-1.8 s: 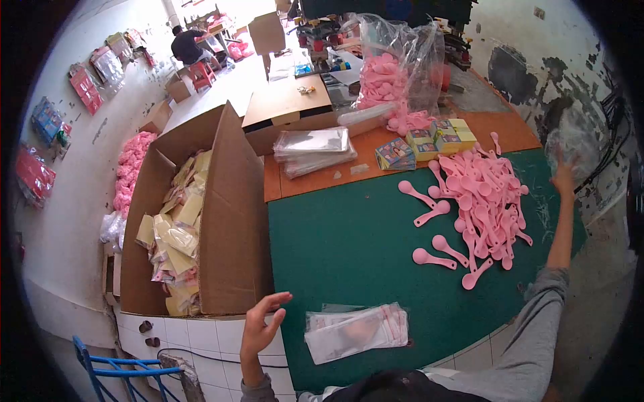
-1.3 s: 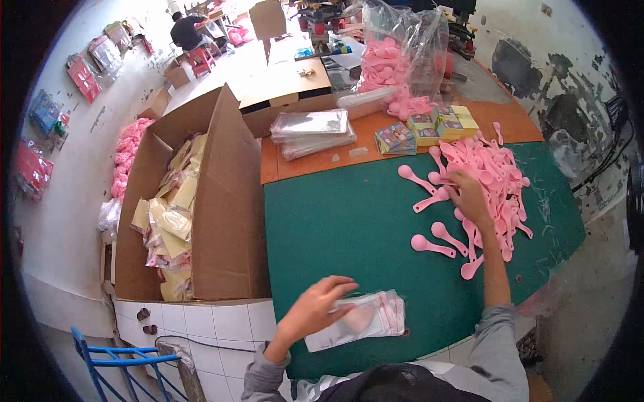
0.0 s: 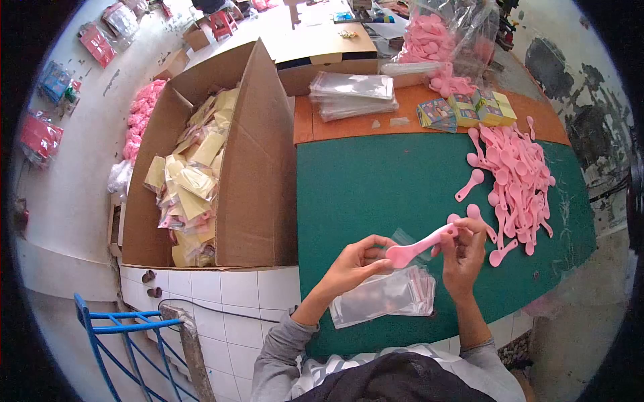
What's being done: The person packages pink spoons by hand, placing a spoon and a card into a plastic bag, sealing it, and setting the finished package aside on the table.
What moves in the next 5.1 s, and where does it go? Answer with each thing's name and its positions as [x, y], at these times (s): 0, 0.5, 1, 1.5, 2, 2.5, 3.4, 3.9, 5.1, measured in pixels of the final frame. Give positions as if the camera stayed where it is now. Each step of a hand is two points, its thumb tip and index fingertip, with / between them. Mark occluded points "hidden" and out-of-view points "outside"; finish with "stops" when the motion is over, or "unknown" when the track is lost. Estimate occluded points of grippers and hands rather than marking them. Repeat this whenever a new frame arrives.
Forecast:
pink plastic spoon: [419, 247] [395, 259] [372, 235] [356, 241] [358, 252] [377, 253] [390, 253] hidden [385, 235]
clear plastic bag: [397, 256] [395, 253] [377, 232] [356, 222] [360, 234] [390, 249] [395, 250] [380, 211] [377, 219]
picture card with yellow back: hidden hidden hidden hidden [442, 108] [401, 245] [389, 244] [378, 198] [377, 207]
left hand: [391, 263]/[393, 245] [387, 250]/[398, 252] [353, 232]/[377, 229] [335, 213]/[363, 215] [348, 219]/[371, 223] [380, 236]/[389, 228] [366, 254]/[361, 206] [370, 247]/[357, 217] [371, 242]/[376, 235]
right hand: [442, 234]/[454, 223] [425, 276]/[416, 242] [437, 102]/[432, 95] [446, 108]/[451, 101] [450, 109]/[452, 107] [426, 237]/[421, 227] [411, 241]/[415, 237] [388, 254]/[385, 239] [499, 189]/[508, 171]

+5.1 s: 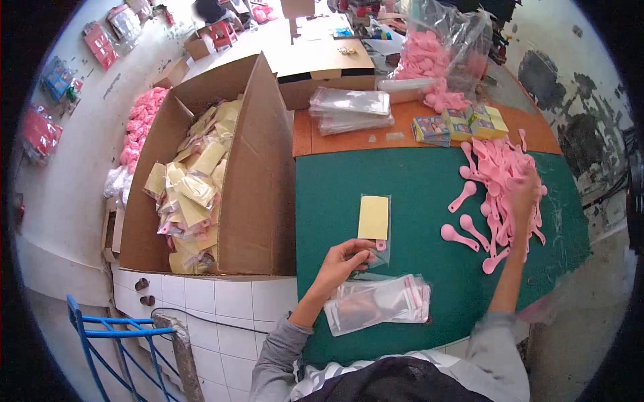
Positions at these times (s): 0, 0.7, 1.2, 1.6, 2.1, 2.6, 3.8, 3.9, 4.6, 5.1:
pink plastic spoon: [381, 244] [388, 238] [387, 238] [385, 239] [362, 194] stops
pink plastic spoon: [458, 237] [458, 237] [458, 237] [458, 237] [459, 238] [433, 253] [416, 247] [417, 248] [388, 252] [362, 248]
clear plastic bag: [374, 228] [377, 218] [376, 217] [375, 218] [374, 179] stops
clear plastic bag: hidden hidden hidden hidden [379, 302] [382, 298] [385, 271] [385, 269] [392, 246] [372, 238]
picture card with yellow back: [374, 217] [376, 214] [375, 213] [375, 215] [377, 175] stops
left hand: [368, 251]/[373, 245] [368, 252]/[366, 246] [369, 241]/[361, 234] [368, 240]/[365, 228] [394, 283]/[391, 271] [393, 280]/[391, 274] [390, 261]/[390, 245] [392, 263]/[393, 247] [382, 231]/[396, 234] [349, 223]/[365, 223]
right hand: [491, 199]/[500, 182] [395, 244]/[397, 240] [394, 237]/[400, 236] [393, 240]/[391, 226] [470, 249]/[474, 239] [443, 249]/[441, 245] [432, 237]/[445, 225] [430, 237]/[444, 224] [413, 230]/[416, 220] [435, 124]/[445, 119]

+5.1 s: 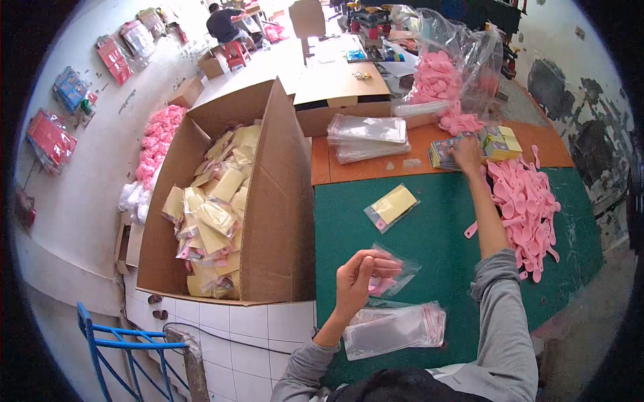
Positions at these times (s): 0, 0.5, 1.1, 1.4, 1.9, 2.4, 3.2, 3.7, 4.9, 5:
pink plastic spoon: [381, 282] [385, 291] [406, 298] [411, 292] [411, 299] hidden hidden [395, 288] [402, 278] [401, 278]
clear plastic bag: [391, 271] [398, 273] [424, 290] [420, 289] [417, 292] [389, 265] [390, 273] [389, 275] [388, 259] [388, 259]
picture card with yellow back: [446, 151] [455, 145] [428, 280] [421, 284] [419, 284] [389, 252] [389, 266] [387, 263] [387, 256] [387, 256]
left hand: [369, 258]/[385, 256] [379, 255]/[394, 253] [412, 273]/[419, 251] [412, 273]/[413, 243] [394, 296]/[396, 258] [381, 292]/[372, 265] [378, 296]/[378, 263] [379, 296]/[395, 290] [384, 283]/[376, 276] [383, 283]/[374, 274]
right hand: [450, 149]/[460, 142] [466, 152]/[468, 145] [443, 275]/[439, 266] [428, 286]/[427, 277] [440, 288]/[442, 283] [399, 301]/[394, 283] [396, 327]/[399, 319] [483, 244]/[492, 215] [408, 271]/[411, 271] [408, 271]/[412, 270]

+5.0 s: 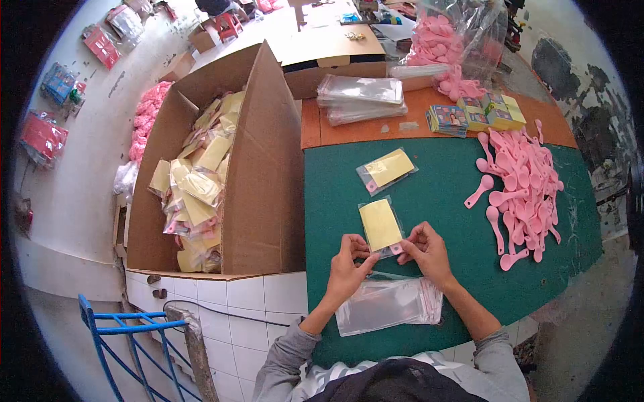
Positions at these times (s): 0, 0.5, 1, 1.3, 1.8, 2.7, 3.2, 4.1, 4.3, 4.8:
pink plastic spoon: [396, 248] [402, 231] [381, 188] [381, 188] [381, 188] [381, 188] [381, 188] hidden hidden hidden
pink plastic spoon: [479, 191] [479, 191] [459, 235] [440, 269] [444, 253] [424, 266] [383, 270] [374, 247] [378, 247] [394, 258]
clear plastic bag: [381, 227] [385, 203] [373, 166] stops
clear plastic bag: hidden hidden [387, 305] [388, 298] [386, 291] [397, 286] [399, 262] [385, 235] [389, 238] [403, 255]
picture card with yellow back: [380, 224] [384, 199] [373, 162] stops
picture card with yellow back: hidden hidden hidden hidden hidden hidden [450, 118] [416, 219] [420, 229] [405, 249]
left hand: [377, 253]/[367, 243] [378, 233]/[373, 206] [408, 286]/[406, 275] [402, 278]/[400, 270] [396, 276]/[393, 263] [404, 272]/[408, 257] [386, 254]/[400, 252] [378, 223]/[389, 221] [383, 230]/[391, 224] [401, 246]/[395, 208]
right hand: [404, 241]/[408, 240] [417, 233]/[413, 211] [467, 217]/[463, 209] [449, 251]/[452, 244] [467, 238]/[469, 231] [438, 252]/[446, 240] [449, 145]/[444, 149] [445, 214]/[442, 198] [444, 225]/[438, 212] [414, 252]/[409, 247]

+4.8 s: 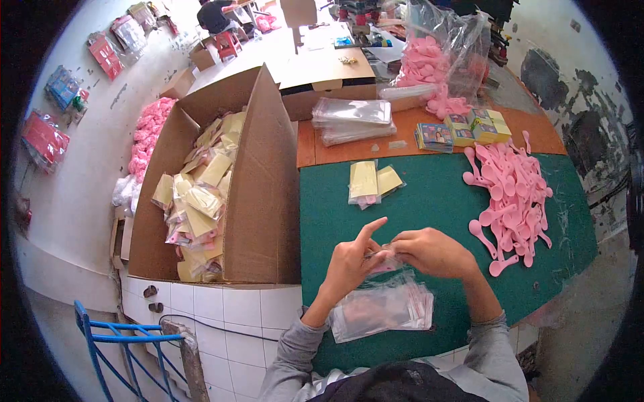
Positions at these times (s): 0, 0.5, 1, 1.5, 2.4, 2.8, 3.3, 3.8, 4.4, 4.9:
pink plastic spoon: [383, 265] [365, 276] [382, 262] [374, 262] [381, 261] [384, 261] [387, 262] [384, 261] [382, 265] [387, 210]
clear plastic bag: [390, 261] [377, 271] [387, 255] [366, 246] [374, 245] [374, 246] [374, 249] [371, 241] [370, 244] [379, 189]
picture card with yellow back: [392, 255] [375, 267] [385, 250] [365, 235] [374, 238] [374, 236] [372, 241] [370, 237] [369, 241] [379, 185]
left hand: [389, 253]/[382, 218] [361, 252]/[362, 229] [351, 243]/[355, 228] [355, 257]/[348, 238] [366, 272]/[364, 243] [367, 271]/[376, 263] [365, 281]/[367, 271] [365, 271]/[360, 269] [363, 268]/[359, 251] [387, 274]/[380, 258]
right hand: [401, 258]/[396, 254] [405, 261]/[398, 254] [398, 248]/[396, 242] [383, 267]/[373, 242] [374, 296]/[377, 288] [539, 178]/[538, 165] [389, 271]/[391, 261] [389, 258]/[392, 259] [393, 263]/[391, 246] [494, 250]/[498, 240]

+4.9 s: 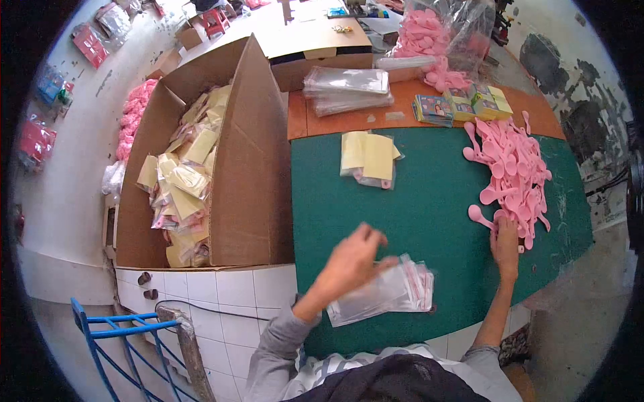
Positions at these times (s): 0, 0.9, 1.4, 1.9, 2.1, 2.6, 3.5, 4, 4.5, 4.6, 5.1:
pink plastic spoon: [482, 218] [422, 246] [406, 258] [376, 259] [371, 260] [356, 252] [358, 249] [360, 249] [370, 255] [374, 254] [374, 243]
clear plastic bag: [382, 292] [382, 275] [390, 265] [387, 241] [380, 242] [365, 227] [367, 243] [369, 240] [381, 249] [384, 248] [383, 236]
picture card with yellow back: hidden hidden hidden [435, 106] [435, 106] [412, 140] [403, 222] [403, 226] [391, 240] [389, 242] [379, 229]
left hand: [387, 254]/[380, 236] [383, 264]/[376, 249] [393, 259]/[393, 240] [381, 229]/[395, 232] [368, 229]/[385, 231] [356, 219]/[371, 223] [367, 225]/[373, 225] [367, 225]/[373, 225] [382, 239]/[389, 216] [384, 238]/[382, 202] [355, 254]/[350, 204]
right hand: [495, 230]/[499, 220] [448, 235]/[458, 226] [422, 241]/[434, 227] [433, 195]/[415, 192] [443, 105]/[451, 107] [440, 134]/[435, 128] [434, 208]/[425, 203] [434, 214]/[426, 205] [409, 242]/[404, 231] [402, 246]/[397, 232] [409, 229]/[399, 213]

